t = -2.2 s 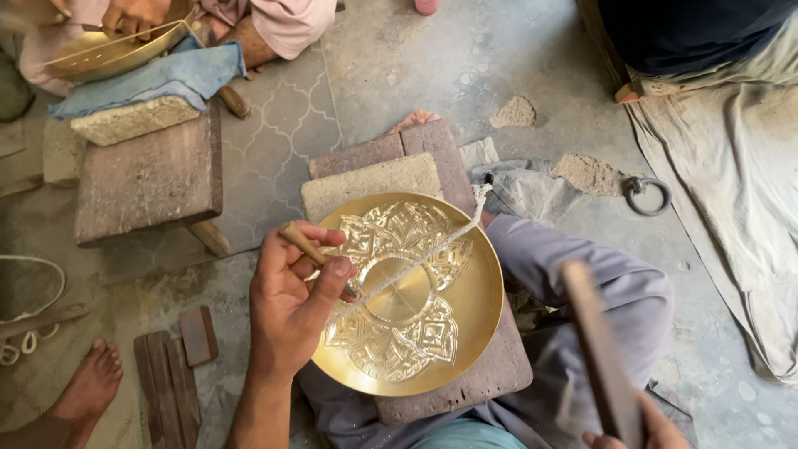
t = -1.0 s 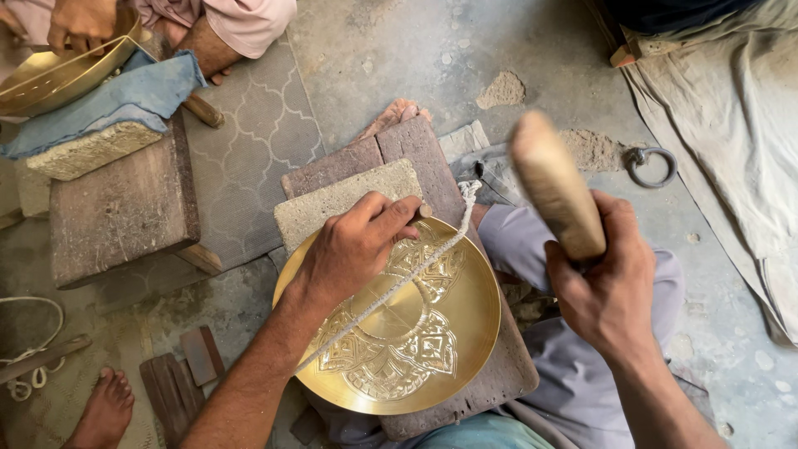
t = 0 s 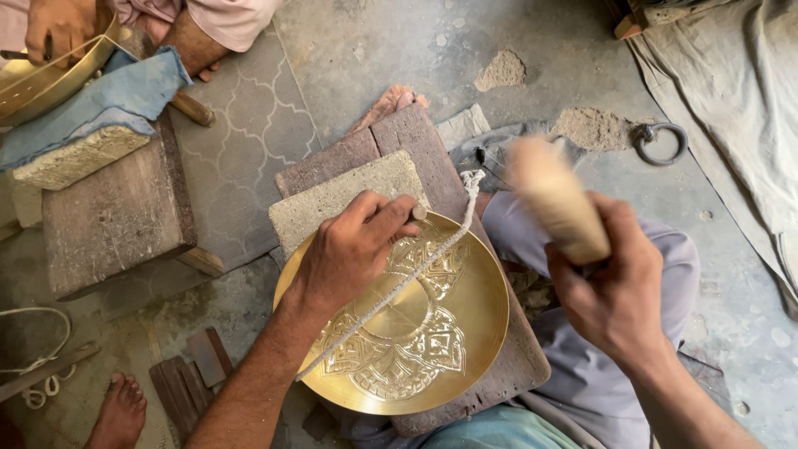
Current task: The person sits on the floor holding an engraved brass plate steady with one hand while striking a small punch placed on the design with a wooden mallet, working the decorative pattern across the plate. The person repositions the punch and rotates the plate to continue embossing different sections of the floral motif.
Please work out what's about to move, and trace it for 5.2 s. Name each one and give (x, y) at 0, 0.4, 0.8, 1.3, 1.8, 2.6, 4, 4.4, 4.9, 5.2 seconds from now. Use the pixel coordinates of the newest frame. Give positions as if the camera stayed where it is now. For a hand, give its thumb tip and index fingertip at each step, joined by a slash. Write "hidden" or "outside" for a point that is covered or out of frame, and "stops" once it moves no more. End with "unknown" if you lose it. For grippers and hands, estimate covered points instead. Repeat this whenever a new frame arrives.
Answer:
wooden mallet stick: (571, 218) (549, 217) (599, 188) (589, 188) (560, 206) (577, 196) (556, 227) (545, 215) (433, 168) (426, 181)
small engraving punch: (409, 222) (411, 216) (412, 220) (406, 216) (408, 221) (393, 223) (396, 221) (327, 239) (339, 244) (341, 245)
left hand: (408, 228)/(413, 204) (406, 229)/(412, 204) (408, 232)/(414, 208) (402, 229)/(410, 203) (400, 236)/(410, 208) (399, 235)/(404, 207) (399, 233)/(409, 212) (358, 236)/(346, 235) (366, 234)/(349, 230) (367, 237)/(350, 231)
right hand: (555, 247)/(574, 201) (570, 239)/(571, 190) (560, 237)/(590, 197) (557, 226)/(588, 185) (569, 238)/(585, 186) (558, 237)/(586, 179) (576, 248)/(562, 200) (512, 259)/(557, 211) (485, 208)/(447, 114) (472, 178)/(412, 120)

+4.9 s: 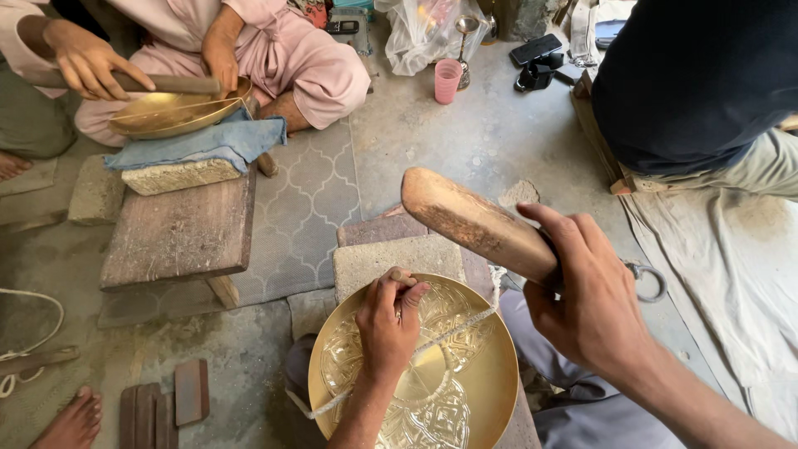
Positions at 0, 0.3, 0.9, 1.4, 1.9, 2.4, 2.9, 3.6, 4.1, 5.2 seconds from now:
wooden mallet stick: (509, 242) (506, 248) (558, 257) (494, 247) (542, 257) (506, 252) (509, 257) (545, 254) (533, 259) (498, 249)
right hand: (539, 277)/(528, 210) (537, 253)/(509, 208) (541, 263)/(498, 218) (531, 255)/(503, 206) (555, 262)/(499, 218) (535, 254)/(498, 212) (542, 259)/(502, 217) (539, 253)/(498, 222) (544, 261)/(503, 224) (527, 273)/(515, 217)

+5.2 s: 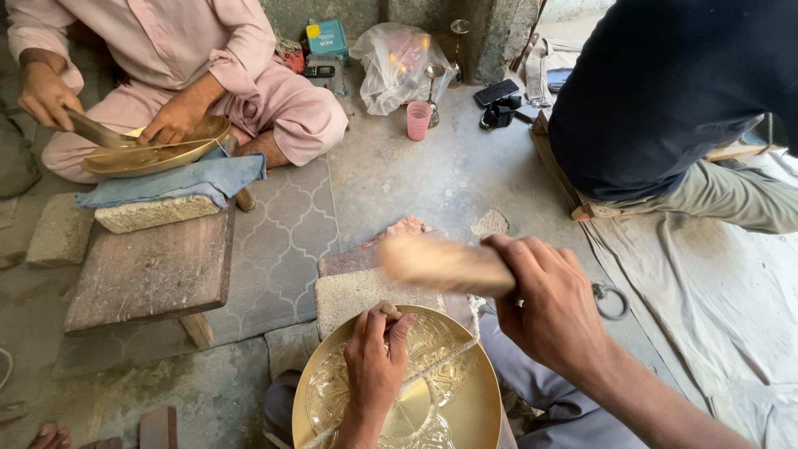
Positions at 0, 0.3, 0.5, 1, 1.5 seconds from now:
wooden mallet stick: (474, 269) (469, 269) (489, 277) (526, 284) (566, 281)
small engraving punch: (390, 321) (388, 320) (390, 327) (404, 314) (428, 309)
left hand: (407, 318)/(396, 316) (410, 318)/(399, 319) (411, 320)/(397, 323) (424, 319)/(413, 301) (433, 324)/(434, 299)
right hand: (502, 291)/(487, 240) (507, 281)/(490, 237) (514, 281)/(485, 246) (558, 327)/(552, 281) (554, 321)/(563, 288)

